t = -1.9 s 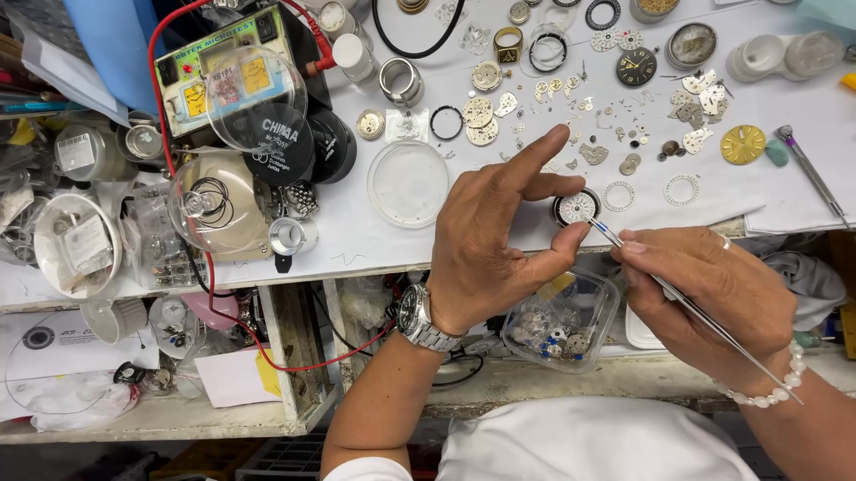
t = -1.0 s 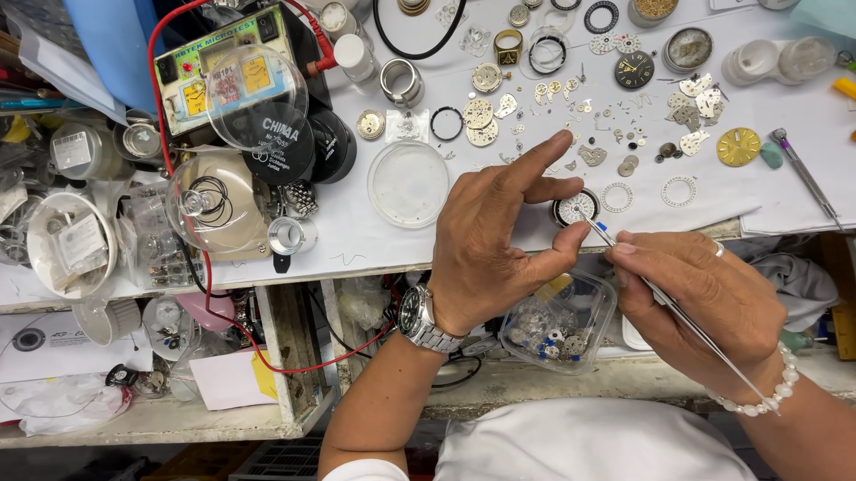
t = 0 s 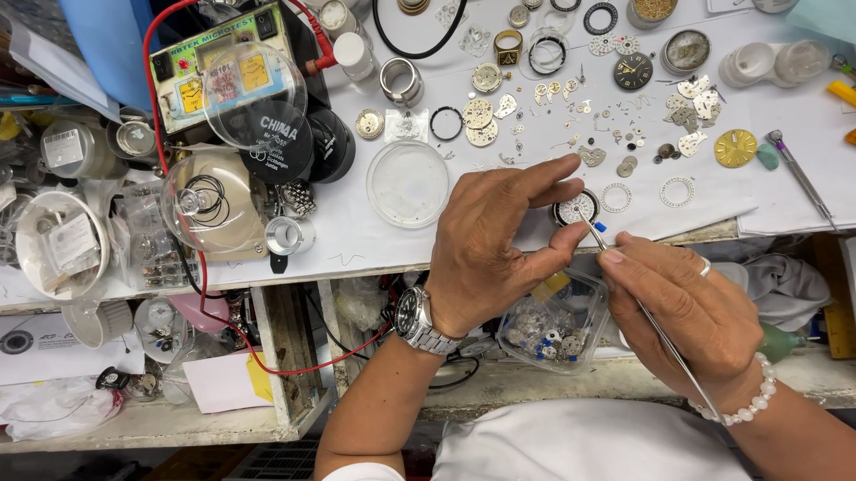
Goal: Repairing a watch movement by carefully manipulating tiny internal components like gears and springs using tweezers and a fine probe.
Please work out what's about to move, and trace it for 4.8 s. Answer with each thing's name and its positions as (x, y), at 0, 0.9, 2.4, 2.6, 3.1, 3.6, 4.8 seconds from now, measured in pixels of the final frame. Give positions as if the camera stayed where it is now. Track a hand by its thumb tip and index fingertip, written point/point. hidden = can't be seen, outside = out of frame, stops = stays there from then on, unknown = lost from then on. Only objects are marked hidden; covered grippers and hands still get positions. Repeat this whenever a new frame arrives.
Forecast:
steel tweezers: (650, 317) (672, 290) (694, 289) (695, 291) (658, 312) (703, 304) (687, 304)
left hand: (586, 222)/(568, 165) (576, 220)/(574, 162) (573, 225)/(570, 154) (584, 220)/(571, 156) (576, 223)/(575, 161) (601, 239)/(572, 154) (579, 225)/(579, 198)
right hand: (619, 277)/(613, 261) (627, 262)/(624, 249) (632, 257)/(632, 244) (629, 255)/(632, 242) (624, 269)/(611, 261) (641, 262)/(649, 247) (632, 263)/(631, 254)

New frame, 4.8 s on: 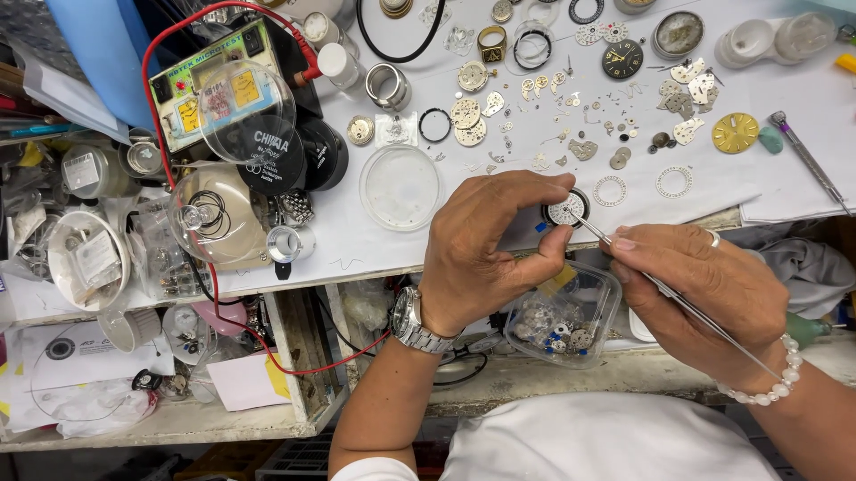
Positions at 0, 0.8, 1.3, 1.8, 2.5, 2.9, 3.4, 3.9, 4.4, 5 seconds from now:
steel tweezers: (678, 299) (657, 304) (659, 304) (645, 305) (687, 300) (666, 300) (648, 307) (659, 310) (675, 306) (682, 307)
right hand: (623, 258)/(620, 250) (618, 266)/(608, 257) (616, 272)/(610, 261) (611, 268)/(604, 262) (623, 259)/(626, 248) (619, 263)/(616, 252) (609, 268)/(612, 259) (613, 267)/(619, 258) stops

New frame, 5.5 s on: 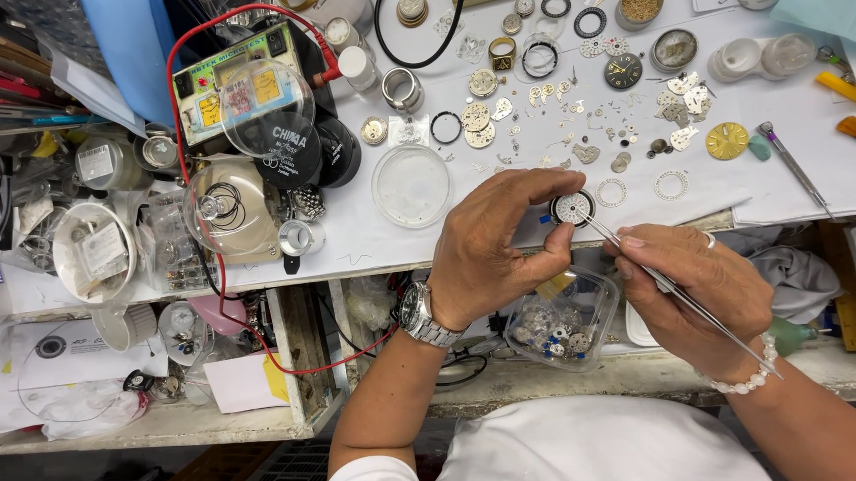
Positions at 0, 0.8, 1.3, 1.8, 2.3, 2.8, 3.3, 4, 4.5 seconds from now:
steel tweezers: (678, 293) (706, 296) (698, 298) (702, 296) (807, 251) (787, 244) (691, 222) (769, 173) (774, 187)
watch movement in black ring holder with blue stem: (572, 208) (570, 208) (569, 207) (570, 205) (572, 222) (572, 222) (572, 222) (597, 224) (595, 203)
small white day disc: (572, 208) (570, 208) (569, 207) (570, 205) (572, 222) (572, 222) (572, 222) (596, 222) (594, 202)
left hand: (564, 221)/(571, 183) (568, 221)/(567, 177) (565, 219)/(566, 172) (567, 222)/(567, 168) (578, 219)/(567, 158) (591, 224)/(574, 155) (519, 252)/(490, 189) (584, 208)/(557, 132) (564, 206)/(555, 110)
right hand: (623, 254)/(625, 247) (635, 257)/(632, 240) (626, 257)/(625, 243) (634, 252)/(627, 242) (727, 203)/(733, 189) (705, 203)/(714, 189) (655, 211)/(646, 198) (741, 162)/(726, 151) (759, 179)/(737, 169)

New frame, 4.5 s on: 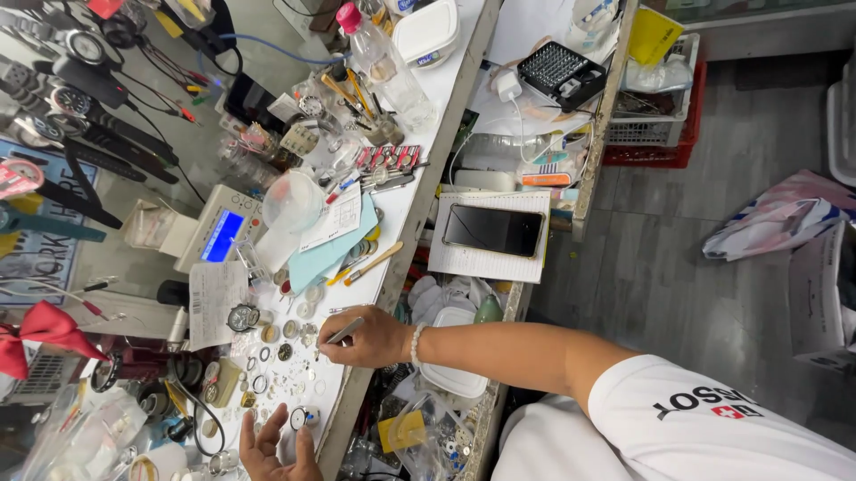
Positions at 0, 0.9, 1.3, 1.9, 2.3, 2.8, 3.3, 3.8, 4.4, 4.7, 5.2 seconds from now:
steel tweezers: (341, 334) (342, 336) (341, 334) (340, 336) (340, 337) (340, 336) (339, 337) (339, 337) (367, 313) (389, 311) (342, 408)
watch movement in black ring holder with blue stem: (298, 418) (300, 418) (300, 418) (301, 418) (299, 419) (300, 419) (299, 419) (297, 419) (249, 411) (249, 411) (227, 455)
small white day disc: (297, 418) (298, 419) (299, 419) (300, 419) (299, 419) (299, 419) (299, 419) (298, 419) (287, 400) (281, 388) (251, 445)
left hand: (306, 429)/(247, 416) (307, 419)/(248, 415) (309, 419)/(250, 415) (311, 417)/(255, 415) (310, 417)/(257, 414) (309, 417)/(262, 414) (309, 418)/(263, 413) (308, 417)/(263, 412) (309, 391)/(265, 380) (307, 387)/(242, 374) (280, 436)/(214, 438)
right hand: (322, 346)/(323, 347) (322, 348)/(324, 350) (322, 347)/(324, 349) (322, 347)/(325, 350) (323, 346)/(324, 349) (321, 347)/(323, 349) (321, 347)/(323, 350) (320, 347)/(321, 348) (343, 319)/(340, 320) (357, 312)/(361, 304) (330, 416)/(317, 409)

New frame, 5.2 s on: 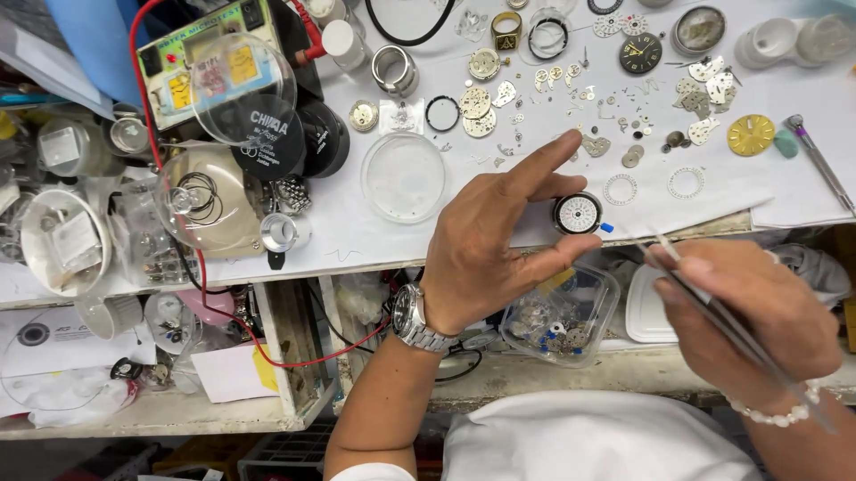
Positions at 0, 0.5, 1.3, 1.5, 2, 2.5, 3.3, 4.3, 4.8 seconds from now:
steel tweezers: (733, 327) (627, 302) (613, 303) (610, 307) (547, 305) (458, 305) (658, 246) (759, 191) (789, 164)
watch movement in black ring holder with blue stem: (578, 214) (538, 228) (541, 236) stops
small white day disc: (578, 214) (544, 230) (544, 237) (544, 236) (543, 208) (461, 211) (505, 163) stops
left hand: (603, 238)/(566, 150) (563, 250)/(516, 169) (562, 257)/(514, 175) (561, 257)/(513, 175) (468, 376)/(379, 205) (433, 397)/(339, 223) (543, 260)/(495, 244) (561, 262)/(513, 201) (561, 257)/(517, 199)
right hand: (661, 282)/(674, 264) (619, 293)/(616, 283) (625, 297)/(603, 290) (621, 295)/(602, 293) (599, 273)/(582, 263) (491, 265)/(469, 266) (665, 243)/(649, 221) (831, 206)/(819, 179) (842, 262)/(784, 259)

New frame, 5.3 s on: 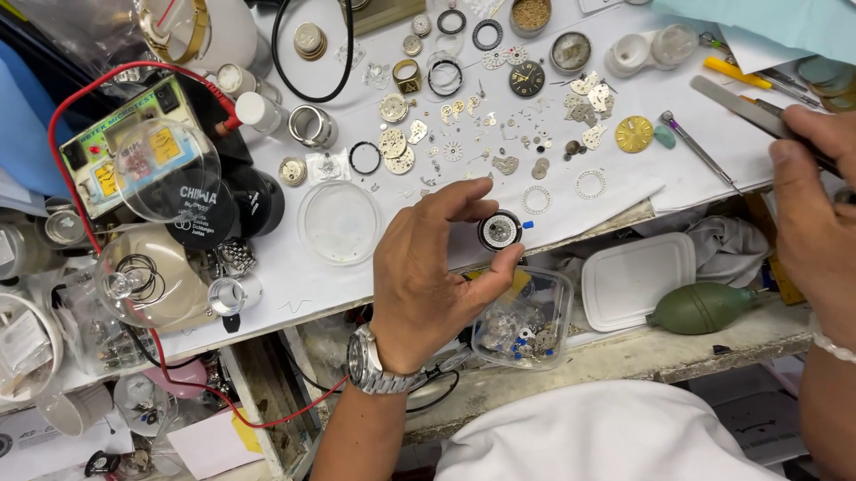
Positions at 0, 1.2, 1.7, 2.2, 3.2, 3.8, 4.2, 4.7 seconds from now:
steel tweezers: (758, 114) (601, 158) stops
precision screwdriver with purple band: (701, 152) hidden (559, 204) (546, 209) (599, 178) (556, 214) (550, 218) (538, 221)
left hand: (517, 244)/(481, 188) (516, 254)/(466, 194) (505, 248)/(487, 221) (502, 249)/(481, 225) (483, 248)/(479, 242) (516, 252)/(471, 219) (505, 243)/(472, 224) (502, 239)/(479, 226)
right hand: (784, 143)/(797, 110) (739, 154)/(732, 146) (547, 213)/(550, 173) (528, 215)/(537, 187) (573, 183)/(612, 123) (545, 222)/(552, 193) (533, 222)/(546, 204) (518, 229)/(528, 209)

